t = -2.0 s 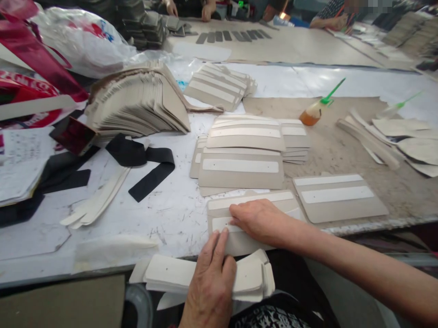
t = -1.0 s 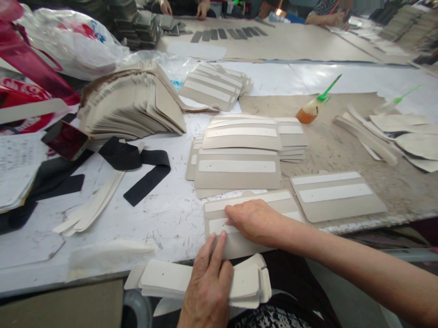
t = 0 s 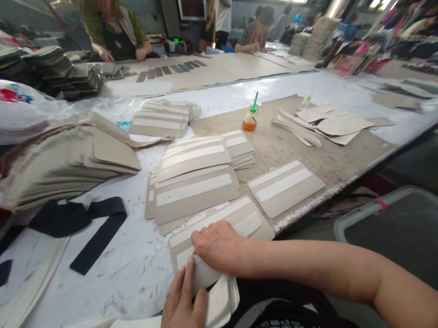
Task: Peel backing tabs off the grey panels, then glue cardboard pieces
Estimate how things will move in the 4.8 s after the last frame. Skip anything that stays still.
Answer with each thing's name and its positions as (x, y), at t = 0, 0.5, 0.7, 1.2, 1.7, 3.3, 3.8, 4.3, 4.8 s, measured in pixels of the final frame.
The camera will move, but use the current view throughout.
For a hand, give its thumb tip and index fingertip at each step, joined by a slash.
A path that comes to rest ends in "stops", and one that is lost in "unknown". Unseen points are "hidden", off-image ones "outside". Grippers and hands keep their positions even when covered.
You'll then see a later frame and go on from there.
bundle of white strips: (185, 319) outside outside outside outside hidden hidden (229, 295) (234, 273)
left hand: (190, 308)/(203, 299) (191, 319)/(208, 306) (195, 315)/(209, 304) (197, 312)/(209, 293) (196, 311)/(209, 294) unknown
right hand: (200, 245)/(199, 244) (202, 245)/(201, 250) (201, 244)/(201, 250) (198, 247)/(201, 248) (197, 250)/(201, 247) (257, 213)/(257, 215) (257, 214)/(257, 214) (258, 213)/(255, 215) (246, 201)/(243, 194)

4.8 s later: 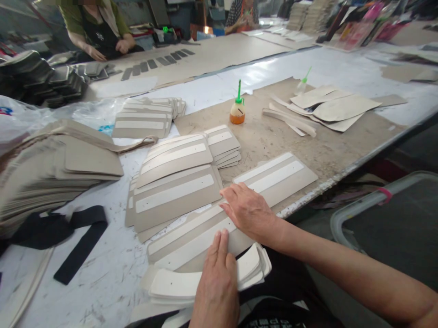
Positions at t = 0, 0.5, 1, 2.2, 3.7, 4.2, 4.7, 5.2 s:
bundle of white strips: (209, 282) (201, 294) outside outside outside outside outside outside
grey panel with two white strips: (200, 241) (203, 242) (204, 244) (204, 243) (178, 265) (200, 327) (200, 319) (179, 254)
left hand: (225, 274)/(235, 265) (211, 279)/(222, 273) (185, 304)/(199, 292) (166, 322)/(182, 303) outside/(102, 313) outside/(135, 287) (133, 325)/(147, 283) (99, 311)/(127, 289)
right hand: (221, 206)/(220, 198) (202, 213)/(195, 198) (201, 212)/(196, 200) (203, 212)/(195, 197) (143, 271)/(167, 269) (141, 317)/(157, 310) (154, 298)/(164, 297) (158, 272)/(173, 276)

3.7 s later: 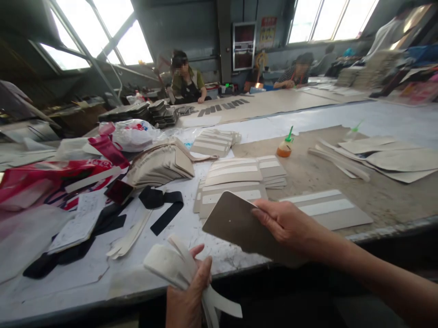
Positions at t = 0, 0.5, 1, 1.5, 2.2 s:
bundle of white strips: (188, 275) (193, 257) (194, 255) (188, 253) (200, 284)
grey panel with two white strips: (252, 230) (259, 286) (253, 285) (244, 227) hidden
left hand: (210, 254)/(199, 245) (221, 255)/(216, 240) (222, 254)/(217, 245) (205, 238)/(206, 242) (204, 270)/(211, 263)
right hand: (252, 211)/(253, 223) (245, 235)/(240, 249) (242, 238)/(237, 250) (246, 224)/(247, 236) (194, 243)/(202, 255)

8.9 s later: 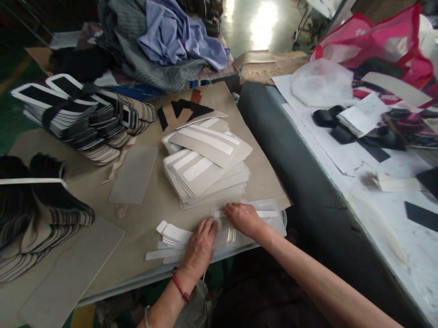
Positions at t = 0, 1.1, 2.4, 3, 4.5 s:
bundle of white strips: (188, 243) (189, 237) (192, 238) (192, 237) (192, 234)
single white strip: (246, 213) (247, 213) (239, 208) (243, 207) (243, 207)
right hand: (226, 213)/(227, 215) (226, 212)/(225, 210) (256, 203)/(257, 204) (273, 201)/(272, 202) (274, 203)/(276, 205)

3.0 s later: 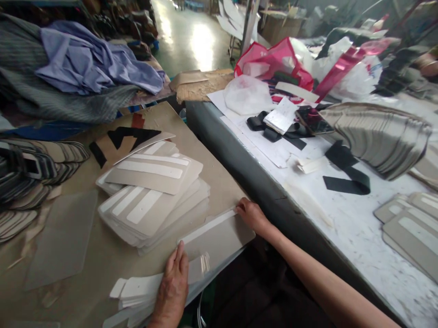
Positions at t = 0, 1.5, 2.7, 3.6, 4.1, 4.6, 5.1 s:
bundle of white strips: (159, 286) (159, 282) (173, 271) (172, 255) (179, 242) (159, 271) (151, 282)
grey panel: (216, 244) (218, 242) (225, 261) (218, 246) (220, 238) (218, 237) (215, 239)
single white strip: (211, 225) (212, 225) (224, 237) (221, 222) (219, 216) (212, 220) (209, 221)
left hand: (174, 272)/(188, 252) (177, 273)/(190, 253) (208, 250)/(205, 242) (205, 232)/(200, 229) (211, 222)/(205, 220) (187, 245)/(190, 240) (179, 254)/(181, 244)
right hand: (237, 208)/(238, 209) (238, 210)/(242, 211) (242, 228)/(246, 234) (236, 213)/(241, 220) (232, 209)/(230, 206) (218, 215)/(218, 217) (214, 221)/(210, 219)

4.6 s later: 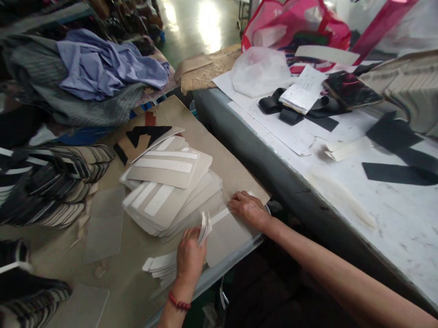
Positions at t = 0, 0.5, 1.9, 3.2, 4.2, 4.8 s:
bundle of white strips: (178, 258) (172, 267) (174, 266) (175, 264) (180, 260) (182, 257)
left hand: (202, 236)/(205, 232) (195, 244)/(197, 234) (195, 242)/(198, 229) (190, 243)/(196, 228) (195, 250)/(205, 228) (198, 243)/(209, 225)
right hand: (231, 208)/(232, 210) (227, 214)/(224, 212) (216, 221)/(216, 223) (214, 222)/(216, 225) (212, 222)/(215, 225) (230, 213)/(228, 213)

